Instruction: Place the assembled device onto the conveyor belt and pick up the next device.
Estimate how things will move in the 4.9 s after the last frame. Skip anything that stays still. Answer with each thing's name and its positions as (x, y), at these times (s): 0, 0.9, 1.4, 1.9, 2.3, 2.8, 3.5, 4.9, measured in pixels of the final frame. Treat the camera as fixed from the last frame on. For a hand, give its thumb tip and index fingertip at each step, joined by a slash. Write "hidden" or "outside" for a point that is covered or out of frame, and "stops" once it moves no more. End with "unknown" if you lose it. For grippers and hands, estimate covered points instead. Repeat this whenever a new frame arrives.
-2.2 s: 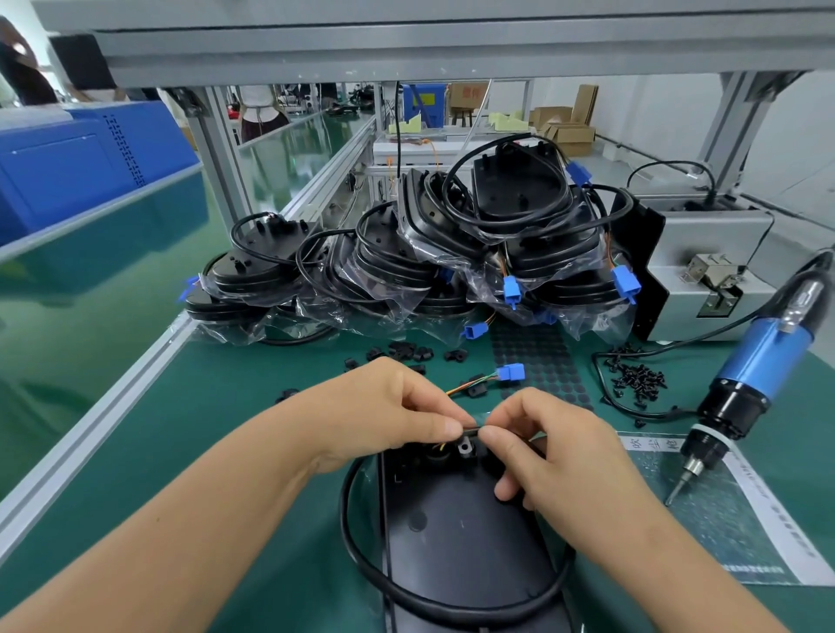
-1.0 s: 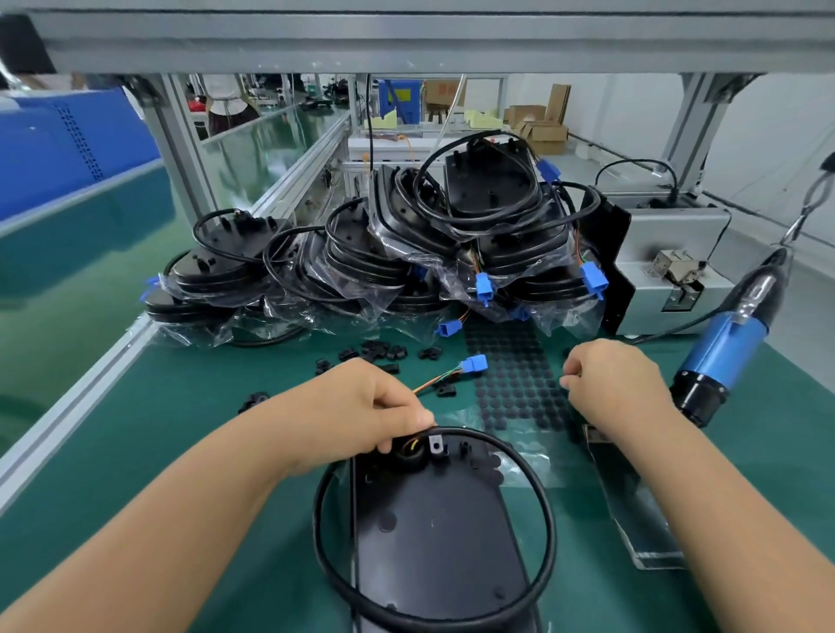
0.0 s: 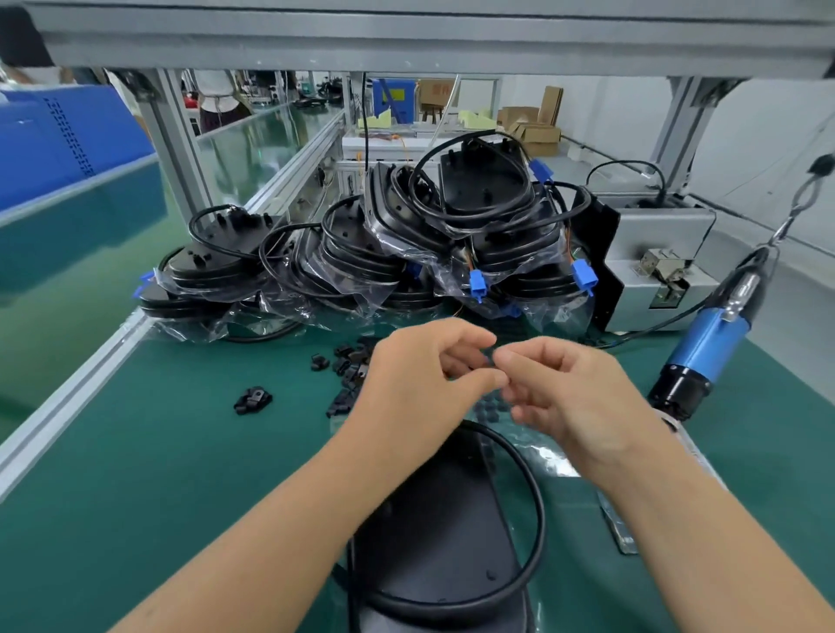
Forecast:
blue and black electric screwdriver: (710, 342) (715, 344) (678, 287) (690, 268) (676, 285) (680, 295) (678, 300) (598, 267)
small black screw: (494, 362) (501, 380) (505, 393) (470, 402) (458, 407) (459, 407) (449, 405) (446, 428)
left hand: (505, 374)/(507, 345) (516, 390)/(535, 391) (491, 397)/(499, 392) (472, 422)/(480, 397) (448, 422)/(467, 401) (450, 419)/(464, 401) (446, 420)/(457, 400) (428, 417)/(427, 428)
right hand: (489, 358)/(491, 365) (681, 332)/(665, 354) (647, 261)/(619, 274) (640, 248)/(611, 258) (628, 265)/(605, 271) (632, 271)/(609, 275) (629, 276)/(601, 275) (628, 256)/(565, 258)

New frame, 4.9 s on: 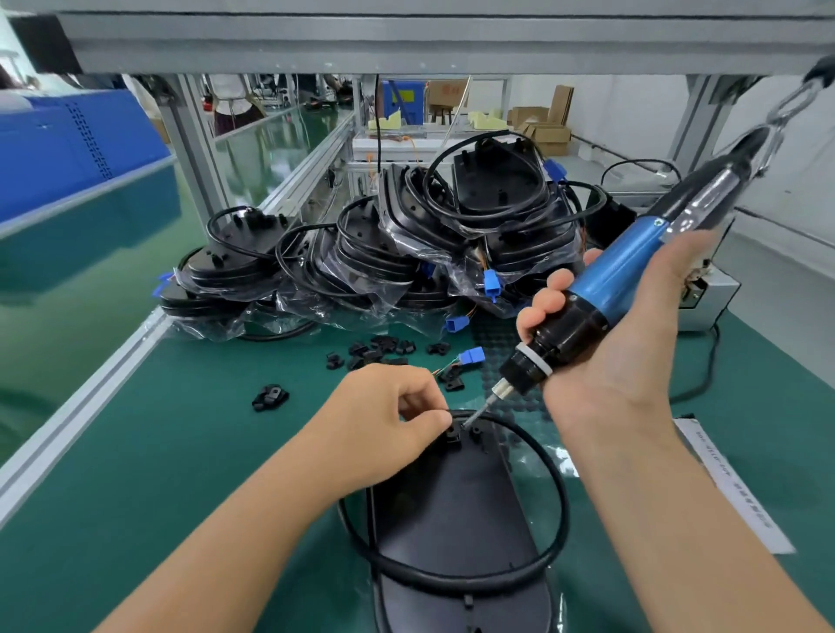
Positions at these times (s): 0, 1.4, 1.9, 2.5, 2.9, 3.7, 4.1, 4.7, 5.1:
blue and black electric screwdriver: (624, 265) hidden hidden (516, 254) (691, 283) (729, 344) stops
clear sheet of black round adhesive pads: (519, 398) (519, 398) (519, 398) (519, 398) (519, 398) (519, 398) (537, 394) (525, 383) (522, 384)
left hand: (447, 415)/(446, 426) (460, 413)/(446, 428) (452, 415)/(447, 425) (453, 414)/(447, 427) (473, 399)/(450, 428) (539, 435)/(527, 389) (540, 438)/(528, 378) (526, 405)/(515, 386) (516, 395)/(514, 378)

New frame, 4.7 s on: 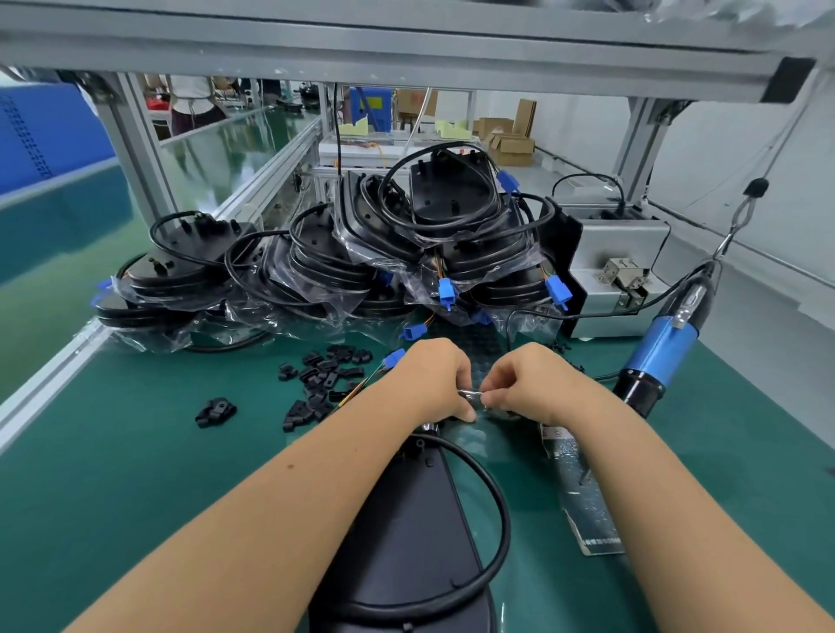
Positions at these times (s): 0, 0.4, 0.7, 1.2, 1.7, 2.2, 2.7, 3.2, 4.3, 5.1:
black oval device with cable and blue connector: (407, 548) (407, 548) (407, 548) (407, 548) (407, 548) (407, 548) (407, 548) (407, 548) (407, 548) (404, 570)
clear sheet of black round adhesive pads: (479, 389) (475, 391) (470, 386) (468, 385) (467, 385) (473, 386) (471, 382) (472, 383) (470, 384) (459, 385)
left hand: (478, 411)/(467, 393) (468, 402)/(466, 385) (453, 394)/(455, 386) (449, 389)/(456, 389) (450, 385)/(458, 387) (469, 393)/(462, 392) (467, 376)/(464, 374) (464, 379)/(463, 379) (462, 382)/(460, 380) (344, 427)/(360, 417)
right hand: (480, 397)/(480, 400) (477, 402)/(479, 394) (471, 401)/(466, 395) (470, 401)/(472, 400) (470, 394)/(468, 397) (480, 383)/(476, 386) (467, 390)/(469, 392) (470, 391)/(472, 386) (471, 382)/(474, 388) (345, 503)/(348, 527)

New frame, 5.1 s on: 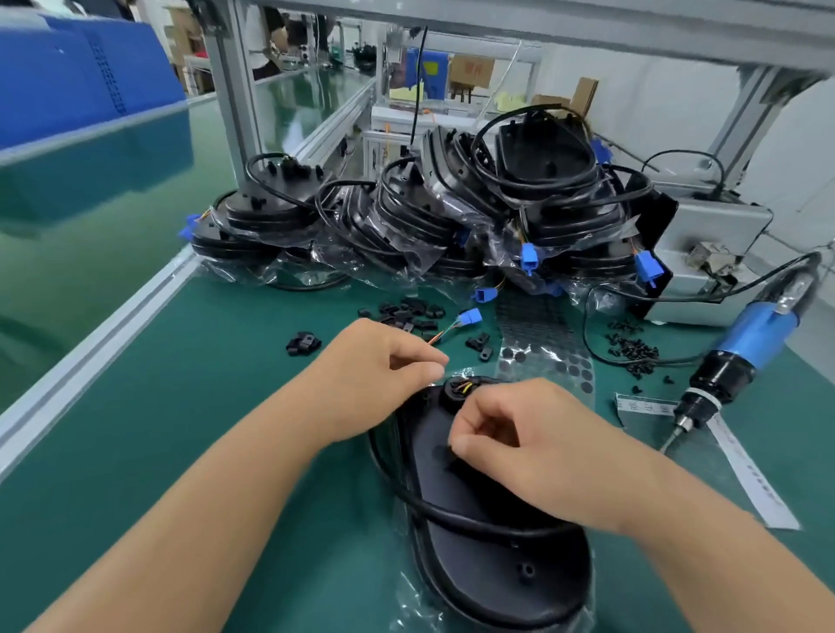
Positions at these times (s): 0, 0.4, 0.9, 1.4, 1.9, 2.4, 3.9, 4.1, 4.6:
black oval device with cable and blue connector: (493, 502) (497, 506) (495, 507) (492, 507) (488, 501) (496, 499) (343, 441) (191, 442) outside
small black plastic cable clamp: (485, 394) (485, 394) (485, 394) (485, 394) (485, 394) (485, 394) (334, 346) (171, 344) outside
left hand: (442, 366)/(456, 360) (439, 373)/(456, 373) (437, 372)/(451, 377) (437, 370)/(452, 378) (387, 379)/(369, 383) (414, 353)/(444, 342) (290, 413)/(292, 404) (96, 421)/(111, 401) outside
right hand: (452, 431)/(457, 451) (441, 433)/(448, 447) (438, 434)/(451, 446) (431, 436)/(452, 426) (451, 424)/(474, 423) (516, 353)/(500, 303) (393, 405)/(388, 349) (246, 396)/(245, 335) outside

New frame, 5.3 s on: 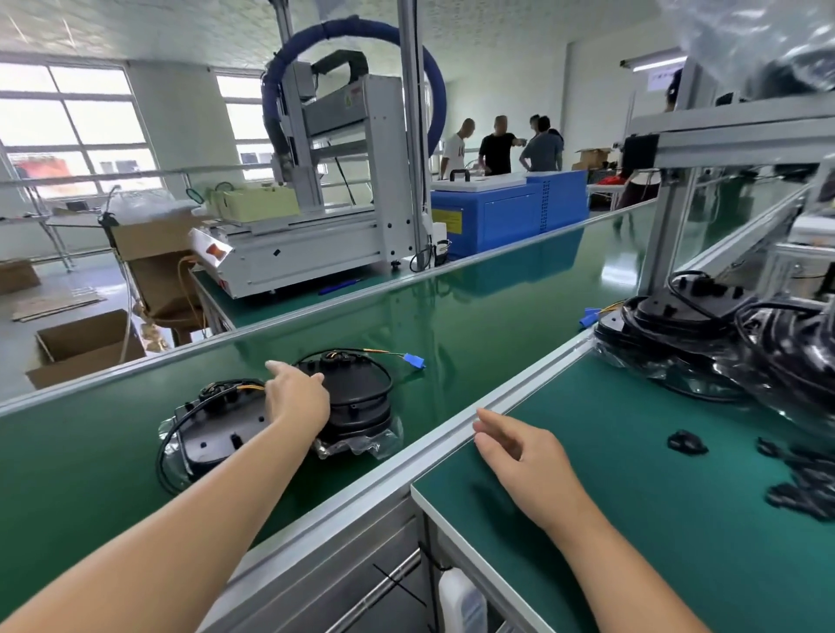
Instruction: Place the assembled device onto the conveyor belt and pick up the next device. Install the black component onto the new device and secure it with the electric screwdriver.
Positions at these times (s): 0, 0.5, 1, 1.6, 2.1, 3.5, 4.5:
black oval device with cable and blue connector: (685, 309) (685, 309) (685, 309) (695, 308) (684, 294) (704, 305) (679, 368)
left hand: (311, 376)/(275, 366) (485, 365)/(486, 368) (694, 338)/(699, 351) (684, 290)/(660, 312) (665, 296)/(650, 309) (683, 282)/(670, 290) (667, 386)/(654, 369)
right hand: (478, 437)/(475, 409) (624, 460)/(613, 436) (822, 545)/(801, 514) (814, 532)/(794, 507) (810, 536)/(792, 509) outside/(816, 511) (750, 390)/(746, 374)

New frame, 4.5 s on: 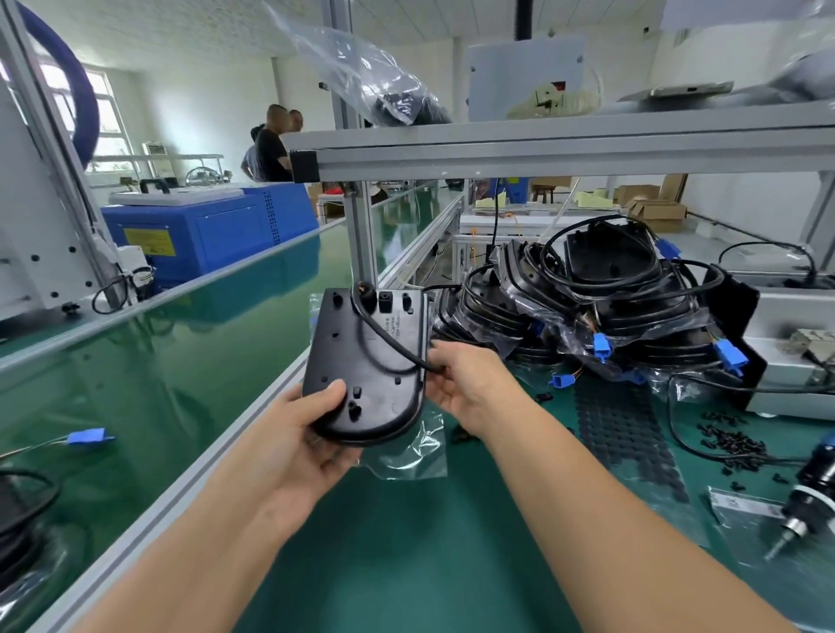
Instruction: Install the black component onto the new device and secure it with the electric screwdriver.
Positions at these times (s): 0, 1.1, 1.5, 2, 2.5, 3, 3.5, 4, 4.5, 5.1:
black oval device with cable and blue connector: (367, 363) (552, 542) (556, 536) (548, 543) (554, 534) stops
small black plastic cable clamp: hidden hidden hidden hidden hidden (442, 471) (452, 446) (476, 399) (483, 397) (527, 399)
left hand: (350, 386)/(343, 372) (489, 509)/(446, 525) (447, 393)/(440, 404) (519, 413)/(493, 432) (472, 508)/(483, 471) (462, 488)/(462, 450) (475, 466)/(454, 448) (501, 418)/(482, 394) (490, 412)/(493, 382) (525, 396)/(535, 391)
right hand: (421, 363)/(418, 350) (643, 515)/(653, 517) (630, 514)/(651, 531) (648, 495)/(665, 510) (564, 492)/(567, 468) (583, 424)/(566, 428) (572, 453)/(555, 443) (479, 400)/(483, 397) (511, 389)/(520, 414) (554, 416)/(552, 426)

